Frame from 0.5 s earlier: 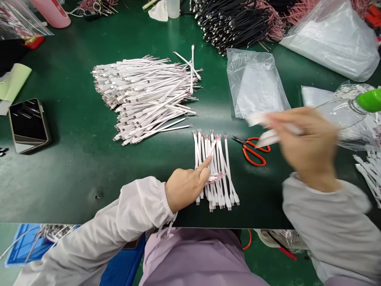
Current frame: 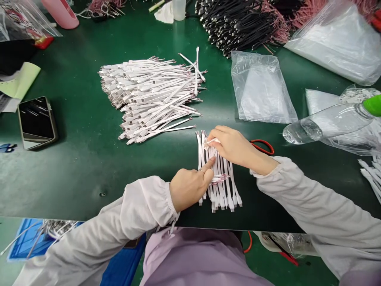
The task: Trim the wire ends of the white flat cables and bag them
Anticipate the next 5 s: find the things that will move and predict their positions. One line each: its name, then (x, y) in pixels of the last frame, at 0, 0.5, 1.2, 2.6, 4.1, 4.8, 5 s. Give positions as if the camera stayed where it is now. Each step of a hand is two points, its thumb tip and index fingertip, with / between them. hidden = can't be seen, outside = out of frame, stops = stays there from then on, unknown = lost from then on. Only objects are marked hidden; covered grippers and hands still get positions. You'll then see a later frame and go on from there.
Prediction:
crumpled white tissue: (213, 144) (213, 150) (252, 130) stops
small bunch of white flat cables: (205, 184) (206, 183) (204, 179) (203, 181) (188, 148) (188, 162) (187, 164)
single white flat cable: hidden hidden hidden hidden (213, 163) (213, 156) (239, 131)
left hand: (203, 177)/(202, 180) (203, 177)/(203, 177) (199, 174)/(202, 173) (201, 175)/(203, 175) (210, 127)/(212, 130) (215, 145)/(205, 152) (216, 142)/(213, 150)
right hand: (213, 143)/(211, 148) (210, 145)/(209, 150) (213, 139)/(208, 143) (208, 143)/(211, 145) (210, 145)/(210, 143) (209, 153)/(219, 158) (220, 148)/(222, 157)

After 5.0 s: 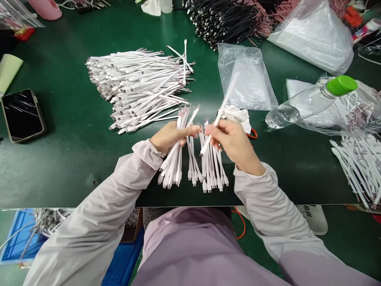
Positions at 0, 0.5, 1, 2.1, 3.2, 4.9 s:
small bunch of white flat cables: (176, 149) (179, 152) (178, 149) (178, 149) (180, 150) (176, 157)
single white flat cable: (219, 114) (244, 118) (244, 118) (246, 121) (249, 118) hidden
left hand: (201, 127)/(200, 135) (204, 133)/(201, 140) (202, 132)/(198, 138) (206, 136)/(198, 141) (206, 133)/(198, 141) (181, 140)/(182, 134)

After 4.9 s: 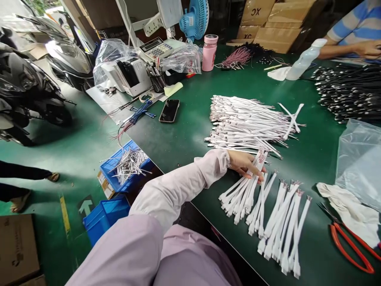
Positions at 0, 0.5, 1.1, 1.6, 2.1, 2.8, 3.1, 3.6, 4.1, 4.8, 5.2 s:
red-handled scissors: (350, 241) (350, 241) (350, 241) (350, 241) (350, 241) (350, 241) (350, 241) (350, 241) (354, 236) (304, 190) (305, 197)
small bunch of white flat cables: (246, 189) (247, 185) (249, 185) (252, 188) (259, 194) (257, 196) (260, 195) (262, 194) (261, 189) (251, 185) (249, 188)
left hand: (266, 179)/(265, 174) (266, 182)/(264, 179) (272, 177)/(265, 171) (279, 181)/(271, 177) (289, 190)/(282, 187) (289, 191)/(279, 189) (293, 191)/(285, 186) (299, 185)/(282, 183) (282, 171)/(276, 174) (271, 171)/(268, 172) (279, 181)/(273, 178)

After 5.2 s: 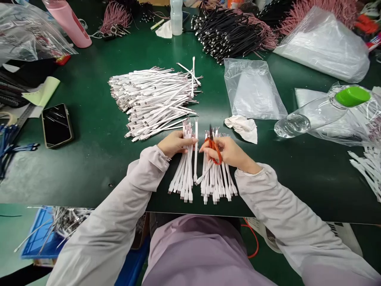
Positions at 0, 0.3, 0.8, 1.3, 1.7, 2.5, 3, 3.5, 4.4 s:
red-handled scissors: (213, 146) (226, 123) (224, 131) (216, 134) (218, 128) stops
left hand: (200, 141)/(196, 142) (205, 145)/(200, 145) (205, 143)/(200, 141) (204, 137)/(203, 137) (204, 139)/(198, 137) (201, 132)/(198, 136) (202, 132)/(198, 135) (206, 139)/(199, 134) (206, 138)/(199, 137)
right hand: (202, 150)/(201, 151) (210, 126)/(209, 124) (216, 132)/(210, 129) (209, 135)/(205, 129) (211, 128)/(206, 119) (223, 132)/(217, 128) (224, 132)/(218, 128) (211, 131)/(203, 121) (217, 127)/(210, 124)

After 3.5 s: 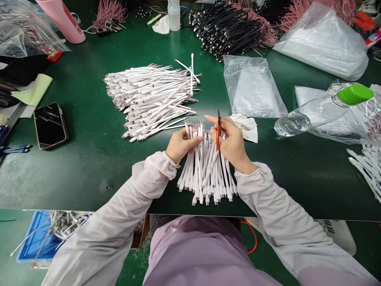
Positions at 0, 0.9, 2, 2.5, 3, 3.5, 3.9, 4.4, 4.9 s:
right hand: (212, 130)/(204, 120) (217, 127)/(210, 123) (220, 126)/(213, 122) (211, 132)/(202, 125) (217, 130)/(210, 123) (214, 133)/(203, 127) (210, 133)/(202, 125) (210, 133)/(202, 126) (213, 133)/(205, 130)

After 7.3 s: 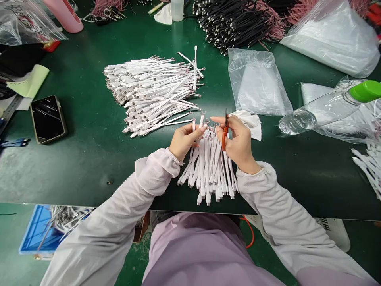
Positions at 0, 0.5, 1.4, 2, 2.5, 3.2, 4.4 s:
red-handled scissors: (225, 130) (224, 130) (227, 125) (227, 125) (225, 127) (224, 132) (202, 143)
small bunch of white flat cables: (193, 155) (193, 155) (194, 156) (194, 156) (194, 156) (193, 156) (189, 163)
left hand: (209, 127)/(204, 133) (210, 129)/(203, 134) (214, 133)/(205, 139) (214, 132)/(207, 137) (214, 132)/(206, 138) (210, 127)/(210, 133) (183, 129)/(187, 112)
right hand: (218, 128)/(210, 123) (217, 127)/(211, 123) (213, 127)/(213, 131) (212, 126)/(215, 133) (211, 128)/(210, 130) (218, 128)/(209, 119) (203, 144)/(191, 138)

